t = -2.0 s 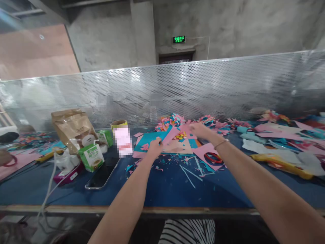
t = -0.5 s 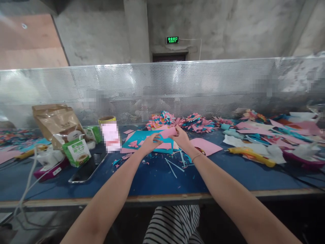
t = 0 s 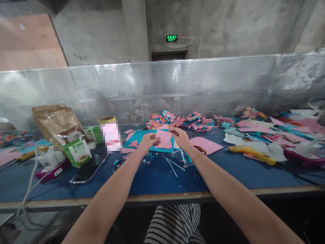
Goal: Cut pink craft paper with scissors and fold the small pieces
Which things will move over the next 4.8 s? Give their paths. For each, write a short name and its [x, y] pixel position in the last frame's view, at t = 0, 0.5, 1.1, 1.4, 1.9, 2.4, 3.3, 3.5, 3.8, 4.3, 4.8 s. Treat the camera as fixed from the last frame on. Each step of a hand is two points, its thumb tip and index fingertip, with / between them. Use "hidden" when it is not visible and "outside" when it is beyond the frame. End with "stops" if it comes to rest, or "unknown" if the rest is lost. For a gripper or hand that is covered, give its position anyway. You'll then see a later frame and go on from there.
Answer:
small pink paper piece: [164, 138] [161, 132] [163, 133] [163, 135] [160, 132] [163, 136] [162, 134] [162, 134] [162, 133] [163, 139] [161, 134]
left hand: [162, 138]/[160, 137] [158, 135]/[158, 134] [158, 134]/[156, 133] [159, 135]/[157, 132] [161, 134]/[161, 132] [163, 138]/[160, 133] [160, 132]/[159, 133] [160, 132]/[159, 132] [161, 132]/[161, 132] [164, 136]/[164, 134] [167, 138]/[165, 134]
right hand: [173, 134]/[168, 131] [169, 135]/[167, 132] [169, 135]/[169, 133] [170, 135]/[169, 134] [164, 139]/[161, 139] [168, 135]/[166, 131] [164, 137]/[160, 136] [164, 137]/[160, 137] [164, 138]/[161, 139] [166, 134]/[166, 133] [167, 132]/[166, 131]

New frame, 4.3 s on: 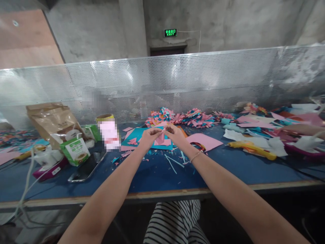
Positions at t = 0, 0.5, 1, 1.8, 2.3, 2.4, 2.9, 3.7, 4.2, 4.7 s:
right hand: [164, 131]/[164, 130] [165, 129]/[164, 128] [165, 130]/[165, 127] [166, 128]/[166, 129] [166, 128]/[166, 128] [166, 128]/[166, 128] [167, 127]/[167, 129] [166, 129]/[167, 131] [164, 131]/[165, 133] [162, 134]/[163, 136]

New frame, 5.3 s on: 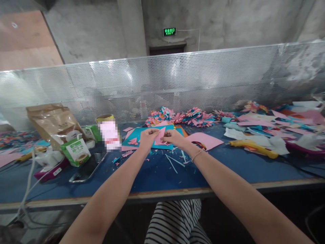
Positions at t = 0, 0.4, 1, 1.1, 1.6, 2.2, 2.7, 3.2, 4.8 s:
small pink paper piece: [160, 134] [157, 132] [164, 127] [164, 128] [162, 128] [164, 131] [164, 132] [164, 131] [155, 126]
pink paper sheet with cutout: [208, 140] [208, 140] [208, 140] [208, 140] [208, 140] [208, 140] [208, 140] [208, 140] [187, 131]
right hand: [161, 140]/[163, 139] [161, 136]/[162, 135] [168, 130]/[167, 131] [167, 131]/[165, 132] [167, 132]/[166, 123] [168, 134]/[166, 132] [167, 132]/[164, 131] [173, 132]/[168, 128] [195, 127]/[195, 127]

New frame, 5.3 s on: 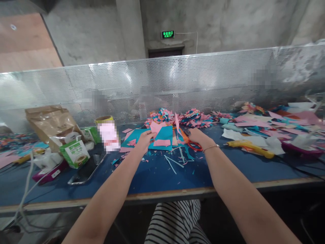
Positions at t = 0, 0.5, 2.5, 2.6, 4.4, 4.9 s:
pink paper sheet with cutout: [177, 122] [174, 130] stops
red and yellow scissors: [191, 143] [191, 138] [170, 138] [170, 138] hidden [168, 139]
right hand: [187, 138]/[189, 130] [192, 135]/[198, 130] [165, 139]/[164, 138] [165, 140]/[164, 139] unknown

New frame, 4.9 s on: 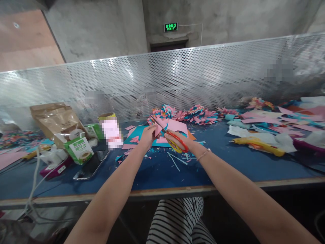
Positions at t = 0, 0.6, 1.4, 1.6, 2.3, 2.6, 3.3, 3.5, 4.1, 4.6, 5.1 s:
small pink paper piece: [158, 127] [157, 127] [158, 127] [164, 131] [169, 134] [165, 130] stops
red and yellow scissors: [171, 136] [170, 133] [179, 137] [182, 145] stops
left hand: [159, 126]/[158, 130] [158, 124]/[157, 129] [161, 130]/[159, 129] [166, 136]/[163, 134] [170, 136]/[167, 137] [165, 132]/[163, 132] [166, 130]/[165, 130] [167, 131]/[165, 130] [166, 134]/[165, 130] [164, 133]/[163, 129] [163, 133]/[163, 130]
right hand: [164, 135]/[168, 140] [165, 132]/[169, 136] [177, 137]/[182, 134] [168, 131]/[168, 129] [170, 128]/[173, 133] [167, 131]/[168, 133] [165, 134]/[168, 135] [165, 135]/[169, 136] [168, 134]/[170, 134] [169, 133]/[168, 132] [171, 132]/[168, 129]

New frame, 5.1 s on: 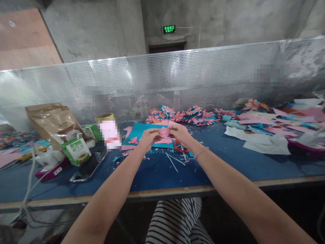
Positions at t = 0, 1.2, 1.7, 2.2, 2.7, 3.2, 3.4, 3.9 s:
left hand: [162, 134]/[162, 130] [165, 136]/[163, 136] [168, 136]/[165, 136] [169, 138]/[166, 138] [168, 137]/[165, 138] [169, 138]/[167, 140] stops

